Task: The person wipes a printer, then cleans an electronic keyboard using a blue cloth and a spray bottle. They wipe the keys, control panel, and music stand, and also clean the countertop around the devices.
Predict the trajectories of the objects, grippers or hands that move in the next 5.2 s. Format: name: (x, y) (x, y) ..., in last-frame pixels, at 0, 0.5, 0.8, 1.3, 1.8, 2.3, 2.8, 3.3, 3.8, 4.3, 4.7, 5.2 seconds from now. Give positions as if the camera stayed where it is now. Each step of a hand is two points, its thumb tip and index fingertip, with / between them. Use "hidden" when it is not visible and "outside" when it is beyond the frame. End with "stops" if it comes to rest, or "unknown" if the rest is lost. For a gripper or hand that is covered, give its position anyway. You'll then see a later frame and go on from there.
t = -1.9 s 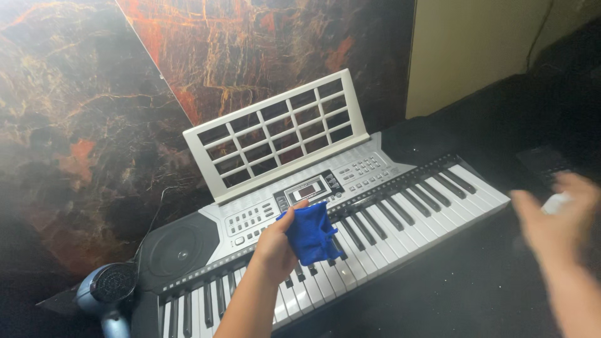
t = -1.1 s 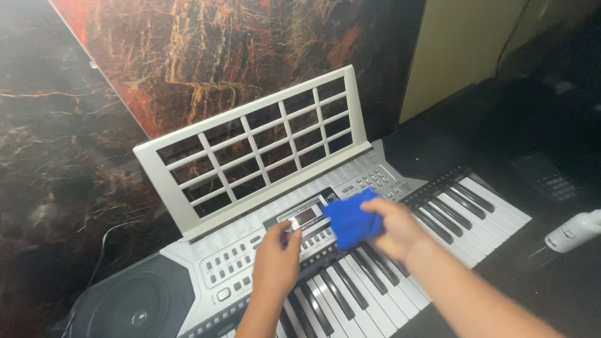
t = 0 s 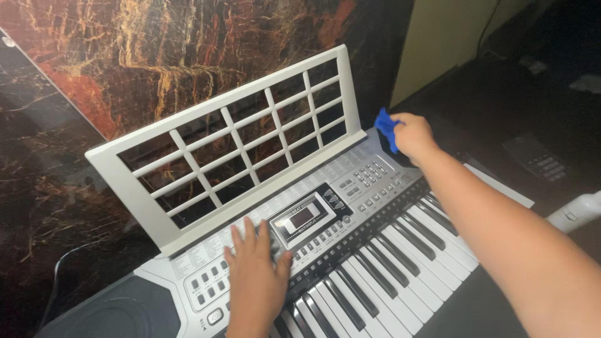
blue cloth: (386, 129) (304, 165) (331, 153) (313, 160) (192, 233) (176, 244) (150, 268) (235, 233) (185, 274) (186, 296) (183, 277) (237, 243)
left hand: (290, 253)/(260, 218) (235, 259)/(195, 233) (210, 264)/(168, 246) (179, 287)/(157, 244) (149, 296)/(130, 252) (125, 309)/(98, 265) (108, 310)/(85, 273) (108, 308)/(89, 276) (118, 309)/(111, 277) (126, 307)/(115, 277) (136, 302)/(124, 274) (146, 304)/(136, 277)
right hand: (394, 128)/(385, 121) (311, 185)/(297, 169) (330, 169)/(319, 155) (313, 180)/(303, 165) (195, 255)/(181, 243) (183, 264)/(165, 253) (145, 322)/(126, 295) (235, 256)/(223, 239) (178, 318)/(157, 303) outside/(165, 333) (183, 313)/(174, 293) (266, 258)/(230, 246)

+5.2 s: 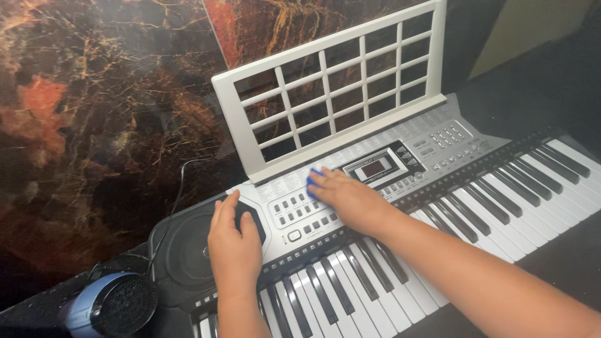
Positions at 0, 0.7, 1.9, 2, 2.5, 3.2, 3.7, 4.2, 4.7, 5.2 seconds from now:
blue cloth: (314, 183) (389, 176) (375, 164) (385, 157) (394, 171) (449, 113) (412, 142) (451, 103) (430, 145) (485, 131)
left hand: (245, 214)/(236, 193) (261, 213)/(254, 192) (333, 213)/(321, 188) (333, 213)/(321, 187) (333, 213)/(321, 186) (357, 203)/(346, 172) (388, 188)/(377, 161) (390, 191)/(380, 161) (388, 193)/(380, 161) (389, 206)/(378, 176)
right hand: (339, 201)/(307, 185) (417, 198)/(386, 183) (392, 181)/(372, 171) (400, 181)/(378, 163) (415, 172)/(390, 174) (460, 121)/(437, 114) (428, 158)/(403, 155) (456, 118)/(434, 107) (431, 173)/(410, 158) (510, 155)/(485, 138)

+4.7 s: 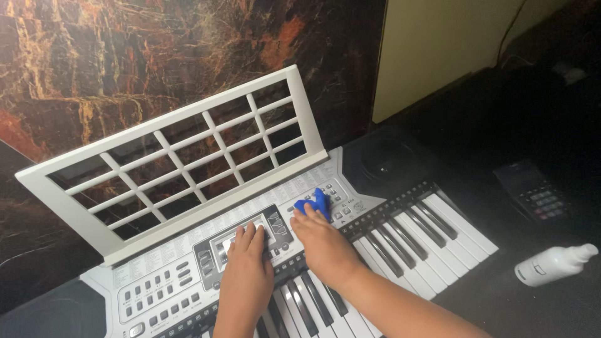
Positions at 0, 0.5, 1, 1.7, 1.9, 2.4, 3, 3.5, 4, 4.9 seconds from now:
blue cloth: (314, 205) (376, 184) (254, 313) outside hidden hidden hidden hidden hidden outside
left hand: (263, 262)/(258, 226) (260, 279)/(250, 245) outside/(141, 311) outside outside outside outside outside outside outside
right hand: (312, 237)/(293, 219) (399, 211)/(376, 192) (274, 299)/(241, 295) outside outside outside outside outside outside outside

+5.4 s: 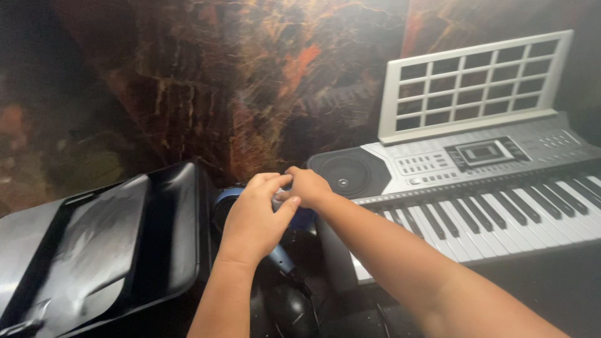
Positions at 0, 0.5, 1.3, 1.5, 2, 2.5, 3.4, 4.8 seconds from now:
blue cloth: (300, 217) (428, 200) (543, 188) (507, 204) (532, 208) (514, 217) outside outside
left hand: (296, 200)/(288, 178) (408, 195)/(400, 195) (521, 155)/(511, 154) (484, 169)/(474, 165) (527, 231)/(515, 223) (502, 209)/(490, 198) (559, 190)/(535, 151) (584, 170)/(595, 175)
right hand: (279, 200)/(289, 181) (448, 185)/(440, 177) (580, 147)/(572, 151) (521, 160)/(522, 159) (569, 227)/(559, 214) (527, 187)/(533, 190) (588, 138)/(589, 140) outside

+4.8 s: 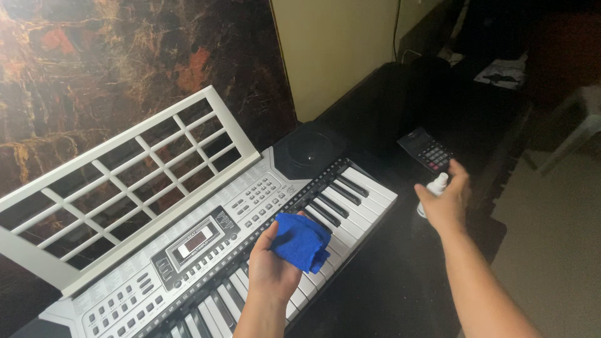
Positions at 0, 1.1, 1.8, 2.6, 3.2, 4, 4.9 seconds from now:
blue cloth: (301, 241) (269, 276) (208, 331) outside outside (60, 318) outside
white spray bottle: (433, 195) (303, 271) (382, 257) hidden hidden hidden hidden
left hand: (273, 224)/(293, 215) (234, 258)/(252, 245) (157, 325)/(187, 297) outside outside outside outside
right hand: (419, 188)/(455, 163) (296, 280)/(285, 246) (372, 247)/(394, 220) outside outside outside/(50, 312) outside

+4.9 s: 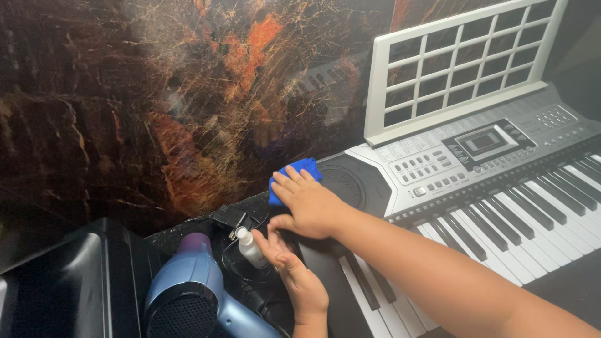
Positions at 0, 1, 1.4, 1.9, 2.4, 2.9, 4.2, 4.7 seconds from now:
blue cloth: (293, 180) (342, 179) (335, 209) (379, 192) (311, 235) (317, 275) (411, 258) (371, 237)
left hand: (279, 258)/(254, 234) (284, 261)/(266, 226) (283, 261)/(265, 224) (275, 263)/(264, 226) (242, 270)/(249, 232) (251, 289)/(256, 240) (313, 257)/(290, 235) (318, 260)/(296, 237)
right hand: (274, 224)/(275, 183) (327, 221)/(325, 176) (335, 266)/(324, 213) (356, 239)/(359, 188) (305, 313)/(294, 241) outside/(304, 281) (427, 252)/(405, 235) (342, 295)/(355, 235)

